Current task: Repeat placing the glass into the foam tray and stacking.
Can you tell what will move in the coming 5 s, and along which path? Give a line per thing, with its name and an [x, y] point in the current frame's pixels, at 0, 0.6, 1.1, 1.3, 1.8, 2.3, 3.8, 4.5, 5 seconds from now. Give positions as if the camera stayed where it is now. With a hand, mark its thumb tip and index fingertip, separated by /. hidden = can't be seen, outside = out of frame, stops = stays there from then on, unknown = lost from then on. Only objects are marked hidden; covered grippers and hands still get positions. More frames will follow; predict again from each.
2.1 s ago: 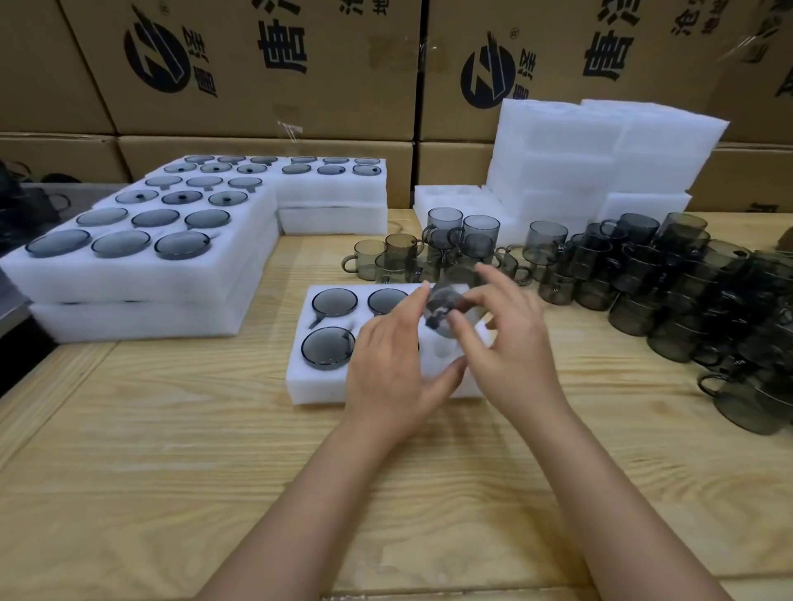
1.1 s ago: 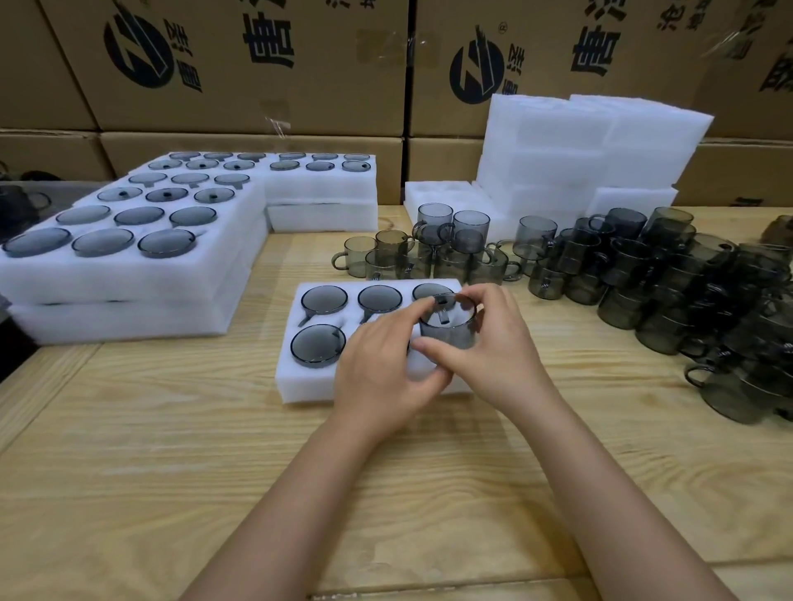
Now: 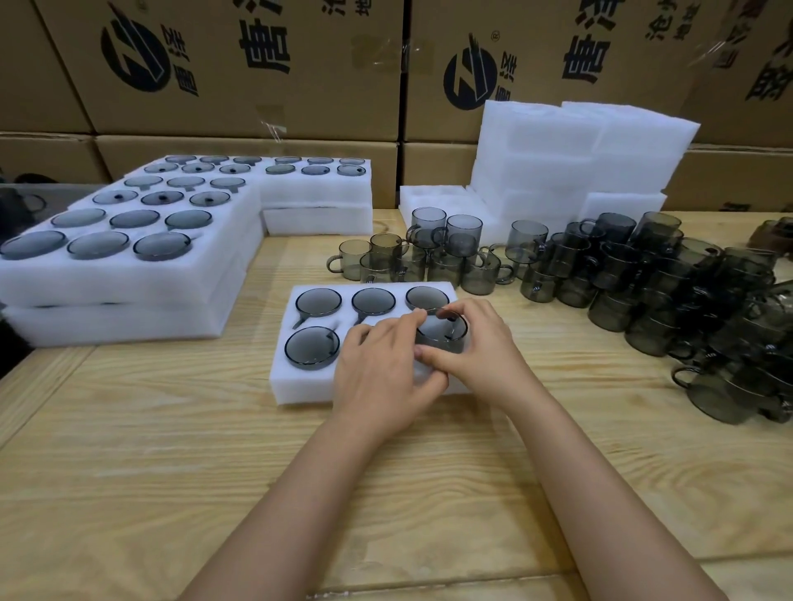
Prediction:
white foam tray: [367, 343] [367, 343] [367, 343] [372, 340] [358, 318] [352, 286] [305, 141] [310, 150] [310, 150]
smoked glass mug: [441, 335] [438, 338] [435, 341] [434, 342] [430, 335] [431, 292] [344, 130] [346, 137] [346, 137]
left hand: [435, 368]/[421, 315] [494, 296]/[489, 276] [454, 311]/[435, 264] [279, 272]/[270, 278] [290, 310]/[300, 298] [281, 316]/[272, 269] [320, 311]/[320, 333] [308, 322]/[320, 332] [311, 337]/[319, 338]
right hand: [409, 351]/[433, 317] [458, 294]/[480, 280] [427, 306]/[432, 284] [425, 303]/[453, 279] [453, 319]/[446, 299] [479, 302]/[467, 285] [311, 119]/[336, 156] [414, 207]/[430, 212] [424, 220]/[434, 223]

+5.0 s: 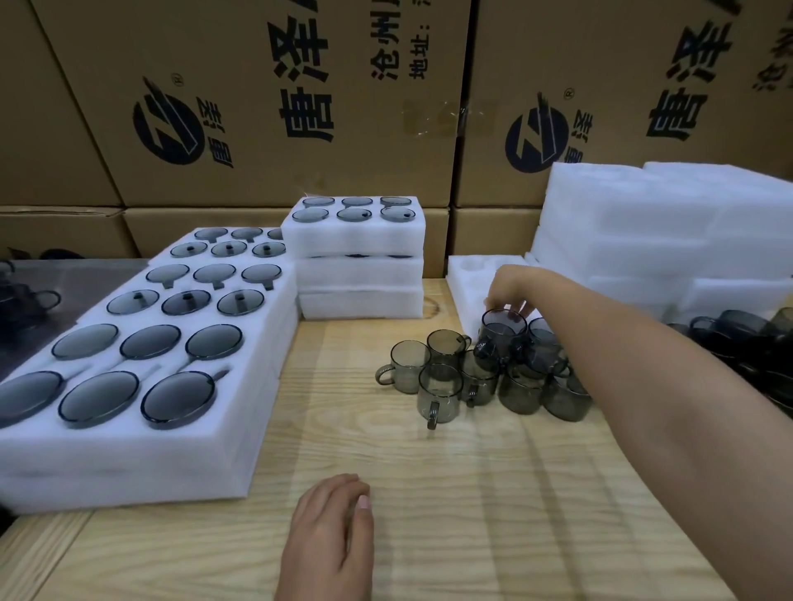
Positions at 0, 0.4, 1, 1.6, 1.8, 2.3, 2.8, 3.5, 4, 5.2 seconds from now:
white foam tray: [496, 291] [494, 287] [554, 133] [465, 536] [476, 571] [481, 585] [489, 600] outside outside outside
smoked glass mug: [440, 394] [440, 394] [440, 394] [440, 394] [440, 394] [440, 394] [441, 397] [406, 425] [383, 488] [391, 508]
left hand: [363, 508]/[373, 501] [368, 501]/[374, 501] [367, 492]/[375, 490] [311, 476]/[352, 485] [354, 491]/[356, 452] [381, 515]/[368, 457] [368, 514]/[370, 478] [352, 482]/[358, 454] [350, 503]/[368, 468] [378, 538]/[375, 488]
right hand: [489, 309]/[500, 312] [504, 315]/[501, 305] [592, 264]/[581, 225] outside outside [582, 546]/[558, 543] [452, 402]/[456, 378] [404, 440]/[414, 448] [392, 546]/[384, 537] [411, 512]/[408, 468]

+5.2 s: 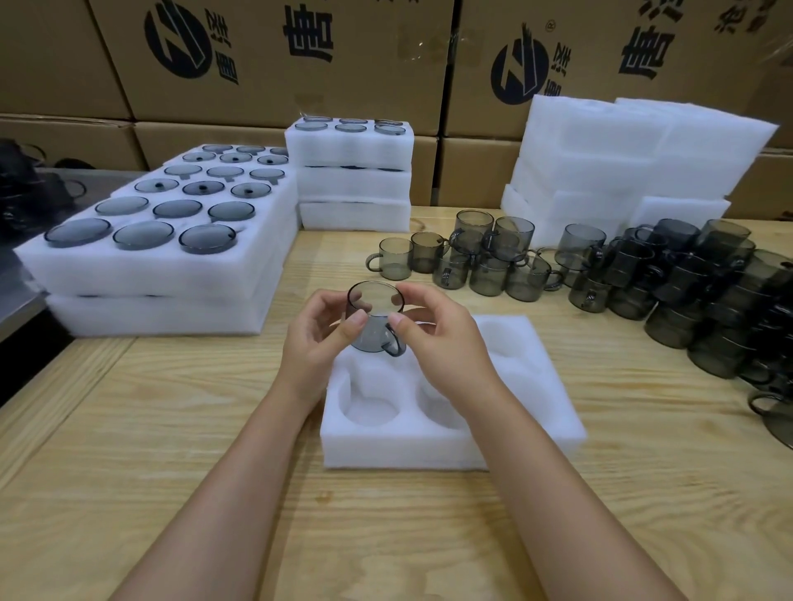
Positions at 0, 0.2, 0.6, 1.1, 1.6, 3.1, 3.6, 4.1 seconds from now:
smoked glass mug: [374, 317] [378, 321] [376, 326] [372, 326] [371, 334] [390, 318] stops
smoked glass mug: [472, 232] [472, 232] [472, 232] [472, 232] [472, 232] [440, 269] [441, 291] [451, 318]
left hand: [364, 318]/[363, 303] [369, 321]/[363, 313] [363, 330]/[367, 311] [360, 338]/[364, 314] [361, 326]/[370, 277] [363, 317]/[362, 297] [437, 304]/[433, 247] [467, 347]/[439, 293]
right hand: [389, 311]/[388, 281] [396, 313]/[393, 283] [383, 324]/[390, 306] [364, 279]/[361, 300] [363, 300]/[362, 282] [457, 266]/[444, 269] [457, 289]/[438, 293] [433, 317]/[426, 278]

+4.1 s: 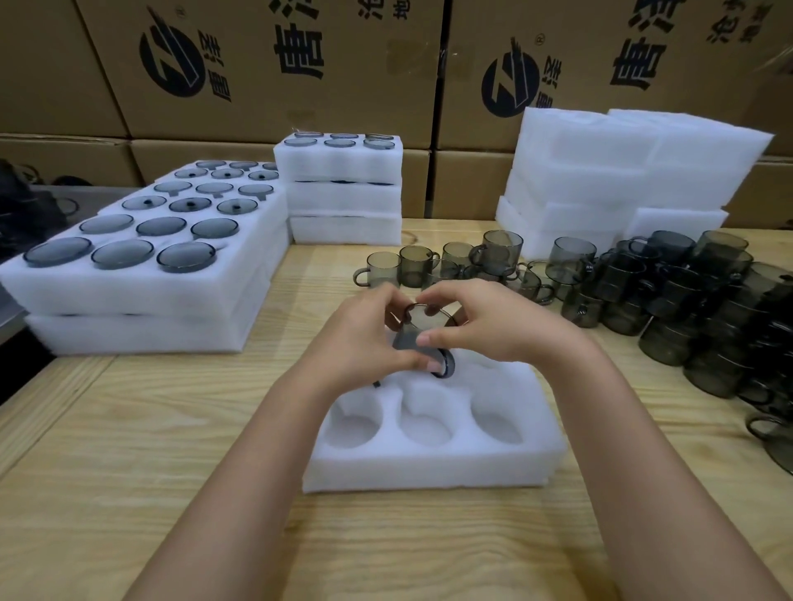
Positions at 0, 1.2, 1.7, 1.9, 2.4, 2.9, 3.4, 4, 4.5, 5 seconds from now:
smoked glass mug: [426, 338] [431, 364] [422, 348] [419, 341] [408, 323] stops
smoked glass mug: [501, 252] [501, 252] [501, 252] [501, 252] [501, 252] [497, 251] [464, 300] [452, 337] [486, 292] [471, 313]
left hand: [445, 368]/[419, 311] [445, 304]/[419, 270] [425, 325]/[393, 294] [426, 332]/[381, 306] [465, 362]/[419, 317] [463, 354]/[421, 322] [457, 358]/[413, 311] [469, 353]/[407, 315] [464, 358]/[420, 312] [455, 338]/[428, 305]
right hand: [411, 337]/[406, 295] [402, 319]/[389, 280] [399, 340]/[395, 303] [397, 334]/[394, 317] [413, 289]/[414, 281] [512, 254]/[496, 239] [491, 298]/[478, 287] [466, 315]/[456, 294] [475, 287]/[484, 253] [458, 316]/[468, 275]

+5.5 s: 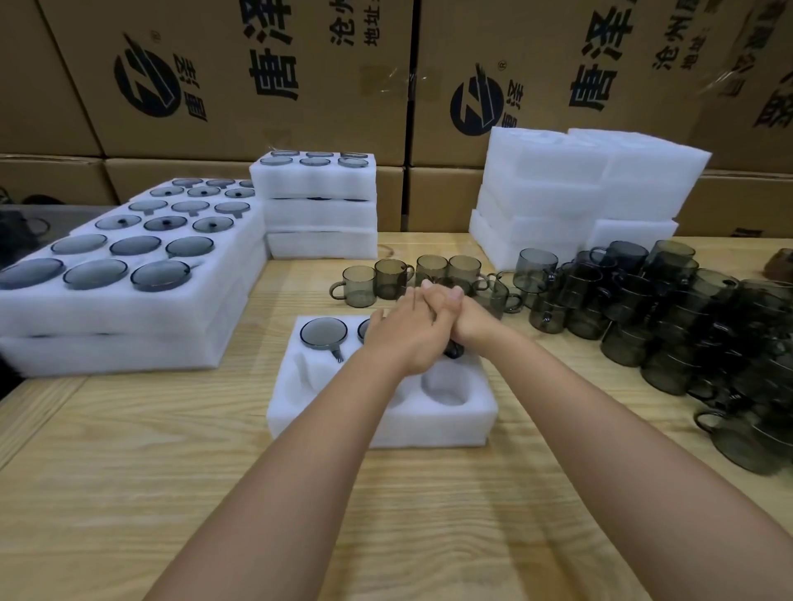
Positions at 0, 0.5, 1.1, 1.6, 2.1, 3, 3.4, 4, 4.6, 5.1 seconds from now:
white foam tray: [382, 380] [382, 380] [382, 380] [398, 391] [411, 395] stops
smoked glass mug: [409, 297] [409, 297] [409, 297] [409, 295] [411, 300] [347, 330] [350, 346] [339, 383] [336, 383] [330, 387]
left hand: [455, 293]/[430, 285] [468, 324]/[420, 298] [287, 304]/[295, 303] [325, 350]/[311, 319] [319, 345]/[321, 322] [359, 362]/[343, 300] [337, 369]/[342, 333] [337, 363]/[348, 357] [321, 366]/[343, 334] [336, 349]/[355, 331]
right hand: [418, 284]/[407, 316] [419, 314]/[418, 303] [415, 320]/[424, 338] [419, 299]/[422, 305] [429, 300]/[413, 289] [366, 342]/[360, 334] [336, 372]/[350, 296] [302, 405]/[345, 348] [292, 397]/[339, 359] [290, 406]/[333, 352]

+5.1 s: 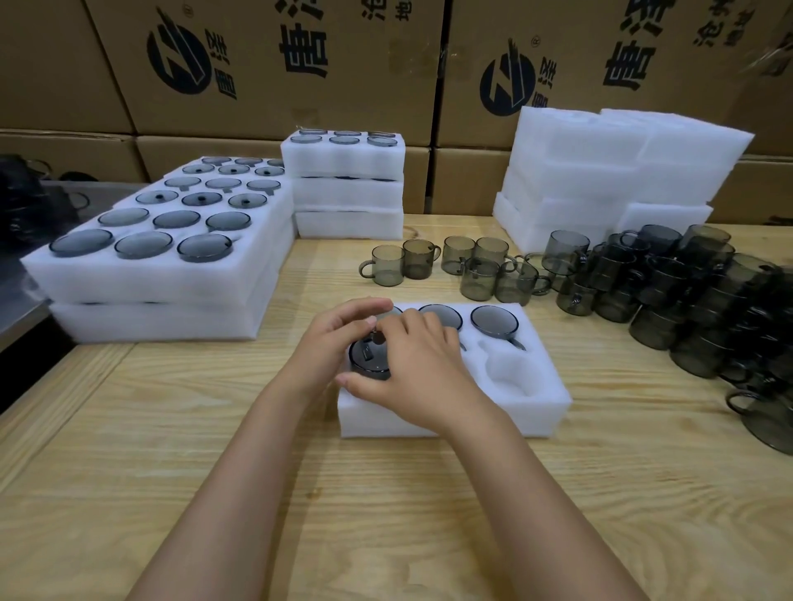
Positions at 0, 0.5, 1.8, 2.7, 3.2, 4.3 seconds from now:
smoked glass mug: [373, 356] [380, 379] [382, 368] stops
smoked glass mug: [478, 281] [478, 281] [478, 279] [454, 309] [464, 332] [452, 363]
left hand: [374, 322]/[392, 305] [410, 292]/[433, 292] [365, 315]/[363, 291] [420, 322]/[406, 270] [471, 367]/[447, 304] [439, 311]/[441, 286]
right hand: [334, 373]/[371, 325] [359, 343]/[363, 290] [485, 282]/[481, 274] [467, 329]/[458, 329] [441, 347]/[462, 317] [474, 294]/[457, 292]

